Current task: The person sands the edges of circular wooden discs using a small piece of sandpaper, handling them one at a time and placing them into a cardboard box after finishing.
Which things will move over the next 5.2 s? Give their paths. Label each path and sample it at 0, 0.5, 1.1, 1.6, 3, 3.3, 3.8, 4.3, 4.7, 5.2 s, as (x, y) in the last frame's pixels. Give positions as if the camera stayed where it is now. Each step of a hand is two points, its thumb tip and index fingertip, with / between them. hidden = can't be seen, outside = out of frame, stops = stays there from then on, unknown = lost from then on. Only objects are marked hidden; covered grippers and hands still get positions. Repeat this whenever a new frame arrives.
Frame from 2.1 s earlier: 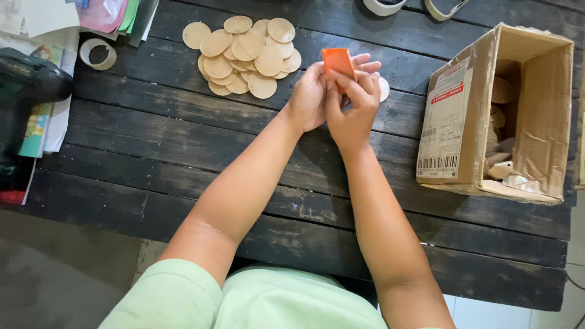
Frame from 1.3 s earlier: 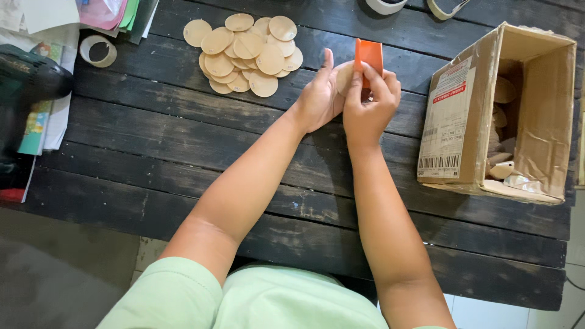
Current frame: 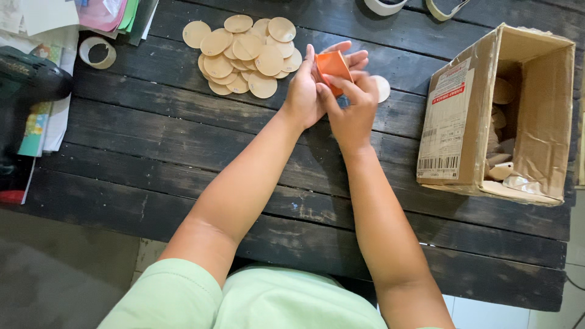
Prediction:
folded orange sandpaper: (333, 68) (362, 56) (367, 58) (352, 65) (338, 66) (337, 67) (335, 58) (337, 53) (318, 63) (321, 66)
left hand: (308, 45)/(352, 47) (320, 51)/(346, 49) (319, 58)/(344, 48) (312, 46)/(357, 53) (310, 47)/(352, 56) (310, 46)/(354, 58) (307, 45)/(335, 51) (304, 43)/(345, 36) (299, 40)/(337, 27) (303, 39)/(342, 29)
right hand: (321, 84)/(327, 74) (362, 70)/(364, 68) (372, 69)/(372, 67) (356, 74)/(358, 67) (352, 79)/(347, 71) (341, 82)/(338, 76) (334, 81)/(330, 72) (317, 84)/(334, 50) (320, 84)/(312, 67) (325, 80)/(321, 77)

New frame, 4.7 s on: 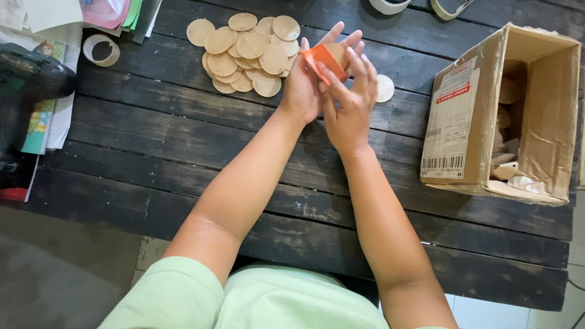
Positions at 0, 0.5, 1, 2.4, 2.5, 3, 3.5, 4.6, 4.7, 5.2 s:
folded orange sandpaper: (324, 62) (327, 65) (325, 62) (350, 53) (356, 53) (341, 53) (322, 62) (346, 53) (324, 61) (352, 51)
round wooden disc: (335, 57) (338, 58) (339, 62) (341, 71) (344, 70) (341, 67) (344, 61) (340, 71) (344, 61) (342, 71)
left hand: (304, 39)/(343, 26) (309, 38)/(348, 28) (316, 41)/(358, 35) (305, 40)/(364, 44) (309, 39)/(370, 50) (304, 39)/(365, 44) (300, 39)/(360, 41) (306, 41)/(366, 48) (303, 40)/(362, 45) (307, 42)/(368, 52)
right hand: (325, 83)/(317, 65) (330, 79)/(327, 76) (331, 79)/(326, 72) (349, 73)/(346, 76) (360, 71)/(359, 59) (342, 73)/(340, 79) (328, 79)/(325, 71) (350, 71)/(350, 61) (334, 77)/(333, 78) (356, 72)/(355, 59)

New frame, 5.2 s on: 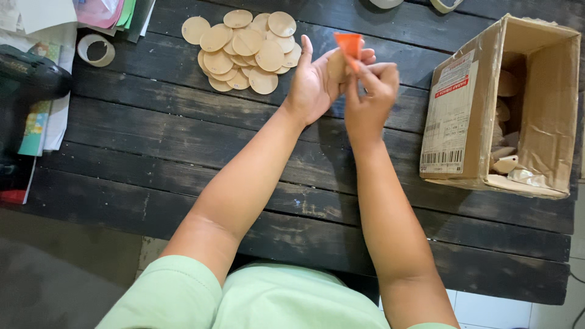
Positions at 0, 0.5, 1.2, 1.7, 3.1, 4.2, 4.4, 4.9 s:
folded orange sandpaper: (349, 47) (358, 47) (356, 47) (355, 48) (351, 47) (359, 45) (322, 54) (393, 38)
round wooden disc: (339, 67) (344, 67) (343, 65) (341, 65) (340, 65) (342, 63) (342, 55) (345, 63)
left hand: (303, 38)/(365, 47) (306, 36)/(369, 46) (309, 37)/(366, 44) (327, 52)/(367, 46) (300, 36)/(368, 44) (301, 31)/(368, 41) (294, 32)/(359, 38) (310, 28)/(356, 33)
right hand: (353, 68)/(352, 54) (362, 65)/(360, 56) (361, 65)/(358, 60) (355, 68)/(351, 61) (356, 66)/(353, 59) (365, 63)/(361, 58) (334, 73)/(331, 70) (385, 59)/(381, 57)

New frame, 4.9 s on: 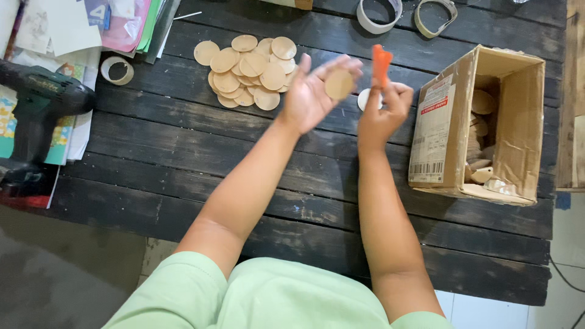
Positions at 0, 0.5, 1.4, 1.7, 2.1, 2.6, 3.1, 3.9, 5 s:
folded orange sandpaper: (380, 65) (401, 65) (401, 64) (358, 69) (362, 66) (367, 67) (375, 67) (349, 70) (341, 73)
round wooden disc: (339, 85) (261, 63) (282, 95) stops
round wooden disc with pale face: (368, 101) (368, 101) (362, 92) (341, 99) (344, 96) (346, 94) (352, 91) (341, 83) (345, 83)
left hand: (308, 56)/(349, 59) (260, 46)/(271, 37) (370, 106)/(371, 78) (333, 105)/(334, 73) (338, 104)/(331, 59) (341, 95)/(330, 57) (342, 85)/(338, 108) (331, 82)/(336, 100) (332, 80)/(337, 95)
right hand: (373, 82)/(371, 80) (398, 81)/(399, 76) (395, 79)/(400, 75) (359, 84)/(357, 81) (360, 84)/(360, 78) (363, 83)/(363, 78) (369, 80)/(375, 75) (348, 88)/(345, 86) (343, 89)/(341, 87)

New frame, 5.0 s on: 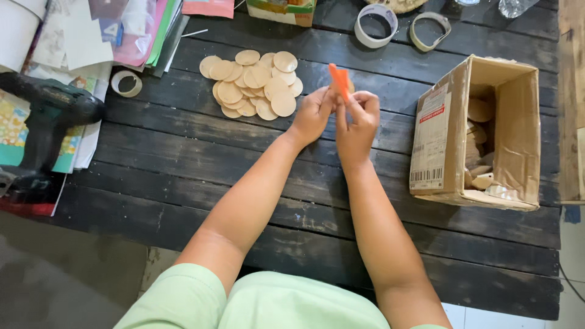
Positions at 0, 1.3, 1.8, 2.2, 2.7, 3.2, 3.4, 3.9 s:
right hand: (341, 97)/(340, 95) (347, 98)/(345, 97) (339, 99)/(337, 101) (337, 100)/(334, 105) (342, 96)/(340, 102) (350, 93)/(346, 94) stops

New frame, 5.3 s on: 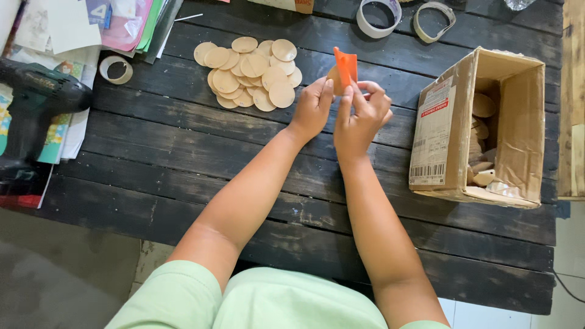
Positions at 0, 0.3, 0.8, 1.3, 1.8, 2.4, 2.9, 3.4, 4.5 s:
folded orange sandpaper: (346, 68) (346, 70) (337, 73) (337, 72) (347, 70) (345, 71) (358, 68) (352, 69) (340, 72)
left hand: (331, 79)/(333, 100) (332, 78)/(335, 99) (330, 77)/(334, 94) (329, 78)/(335, 95) (329, 81)/(340, 89) (329, 79)/(332, 97) stops
right hand: (348, 88)/(348, 83) (343, 88)/(344, 87) (336, 89)/(335, 92) (335, 90)/(336, 99) (344, 90)/(342, 96) (345, 90)/(341, 99) (352, 87)/(351, 91) (348, 88)/(347, 95) (341, 89)/(339, 95)

